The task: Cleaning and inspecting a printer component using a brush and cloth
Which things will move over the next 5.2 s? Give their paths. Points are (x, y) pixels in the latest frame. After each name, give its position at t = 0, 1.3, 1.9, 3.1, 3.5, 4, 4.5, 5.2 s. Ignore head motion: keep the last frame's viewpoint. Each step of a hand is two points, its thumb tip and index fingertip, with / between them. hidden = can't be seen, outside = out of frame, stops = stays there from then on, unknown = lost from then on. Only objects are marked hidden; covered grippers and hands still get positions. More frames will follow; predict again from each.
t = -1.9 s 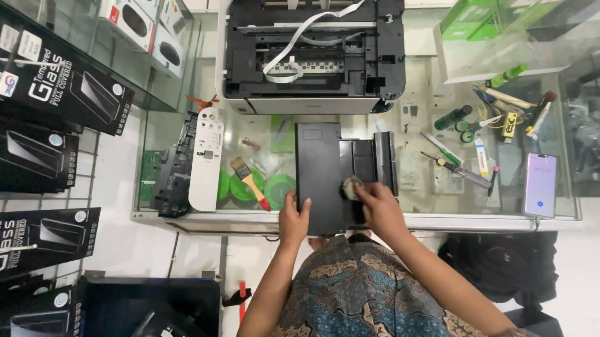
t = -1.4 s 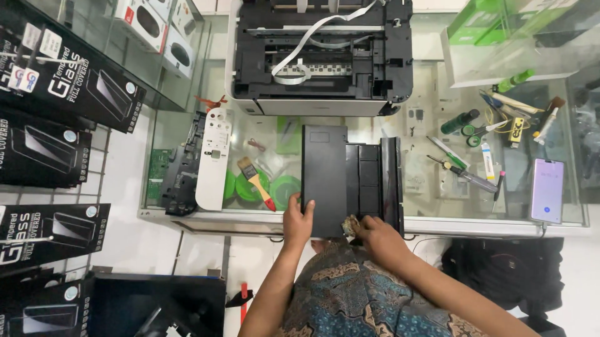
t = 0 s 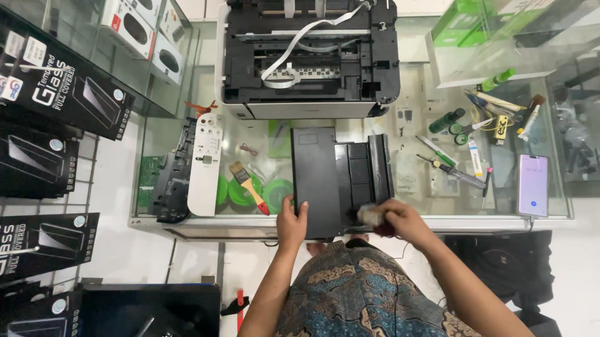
grey and maroon cleaning cloth: (373, 218) (359, 155) (350, 147) (369, 148) (366, 161) (366, 147) (356, 156) (357, 162)
right hand: (385, 219)/(373, 216) (363, 163)/(353, 159) (353, 154)/(346, 148) (368, 161)/(364, 145) (367, 167)/(365, 162) (366, 157)/(362, 150) (356, 164)/(356, 158) (360, 165)/(357, 161)

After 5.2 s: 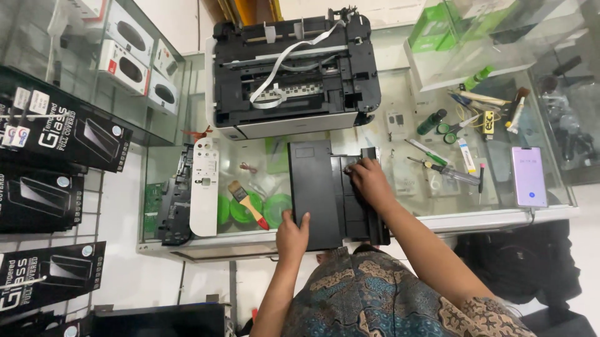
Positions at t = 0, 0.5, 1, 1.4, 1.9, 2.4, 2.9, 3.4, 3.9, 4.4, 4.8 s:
grey and maroon cleaning cloth: (350, 169) (349, 168) (347, 166) (347, 167) (344, 166) (339, 176) (352, 191) (352, 173) (352, 194) (348, 190) (345, 173)
left hand: (307, 214)/(292, 213) (334, 223)/(326, 189) (337, 207)/(340, 189) stops
right hand: (353, 173)/(350, 168) (352, 171)/(348, 167) (351, 171)/(347, 165) (350, 169)/(348, 166) (348, 166)/(347, 163) (342, 180)/(339, 175) (358, 196)/(353, 192) (354, 179)/(351, 173) (359, 201)/(349, 195) (356, 199)/(345, 190) (352, 185)/(340, 173)

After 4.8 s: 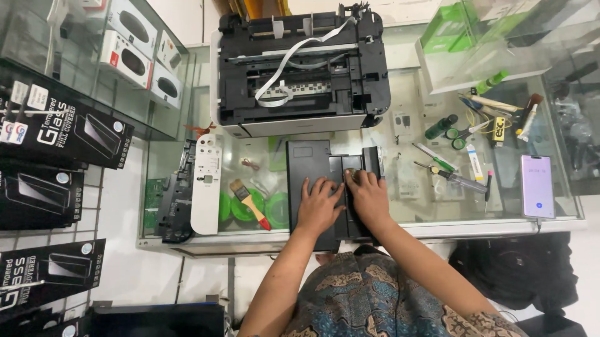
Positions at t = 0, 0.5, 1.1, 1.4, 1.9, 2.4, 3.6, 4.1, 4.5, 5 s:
grey and maroon cleaning cloth: (351, 176) (358, 181) (348, 194) (347, 176) (361, 204) (372, 207) (353, 202) (354, 216) (359, 203) (358, 205)
right hand: (357, 189)/(346, 176) (361, 189)/(359, 178) (354, 201)/(343, 192) (354, 186)/(344, 177) (366, 207)/(358, 203) (386, 213)/(377, 193) (357, 213)/(349, 198) (365, 247)/(358, 219) (368, 222)/(362, 201) (370, 220)/(361, 204)

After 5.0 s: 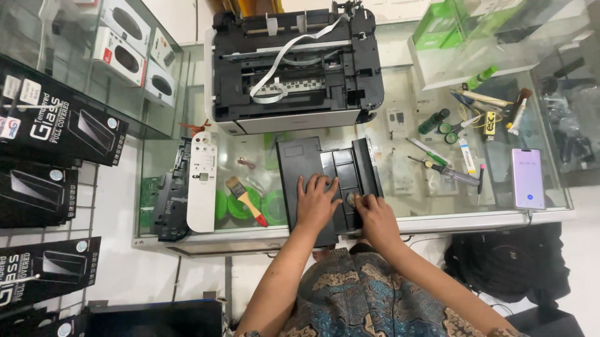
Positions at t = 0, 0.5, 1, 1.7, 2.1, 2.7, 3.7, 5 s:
grey and maroon cleaning cloth: (352, 200) (351, 191) (348, 201) (350, 203) (350, 208) (346, 201) (353, 191) (364, 216)
right hand: (365, 215)/(355, 200) (359, 203)/(352, 191) (358, 210)/(347, 200) (363, 213)/(350, 203) (363, 218)/(350, 208) (355, 212)/(345, 203) (366, 201)/(354, 192) (375, 232)/(365, 219)

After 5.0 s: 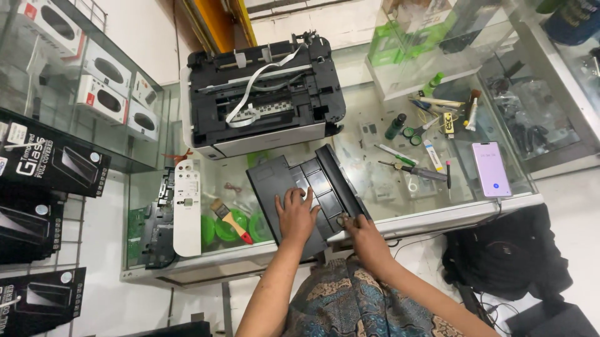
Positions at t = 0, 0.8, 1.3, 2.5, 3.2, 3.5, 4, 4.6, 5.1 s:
grey and maroon cleaning cloth: (343, 221) (335, 221) (337, 224) (345, 219) (336, 226) (341, 227) (353, 200) (325, 159) (354, 196)
right hand: (355, 235)/(344, 224) (345, 235)/(333, 225) (343, 236)/(332, 225) (354, 232)/(344, 218) (346, 226)/(335, 223) (350, 231)/(339, 228) (365, 211)/(351, 198) (327, 173)/(323, 164) (359, 217)/(349, 197)

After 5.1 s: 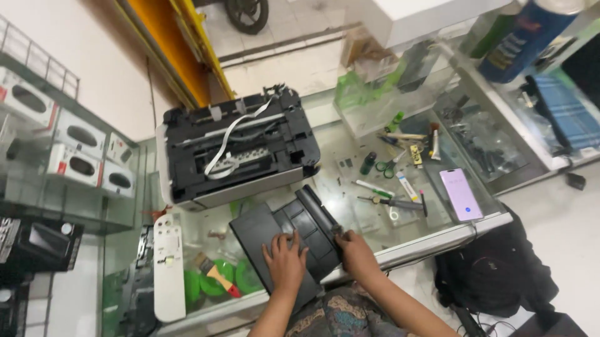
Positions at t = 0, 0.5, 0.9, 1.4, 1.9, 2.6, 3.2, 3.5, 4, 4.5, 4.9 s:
grey and maroon cleaning cloth: (338, 235) (315, 206) (318, 210) (368, 269) (311, 256) (338, 256) (311, 204) (349, 269) (316, 210) (342, 277) (308, 273)
left hand: (306, 251)/(296, 232) (307, 252)/(296, 235) (307, 252)/(296, 235) (307, 253)/(296, 233) (313, 265)/(309, 243) (341, 264)/(340, 253) (312, 221)/(321, 208) (352, 283)/(352, 273) (316, 211)/(316, 214) (339, 285)/(343, 276) (307, 271)/(303, 265)
right hand: (346, 256)/(333, 237) (321, 221)/(311, 206) (323, 225)/(313, 212) (370, 256)/(360, 242) (354, 246)/(344, 238) (352, 251)/(350, 251) (353, 255)/(348, 251) (351, 253)/(346, 249) (349, 251)/(348, 249) (350, 244)/(347, 243) (344, 240)/(343, 233)

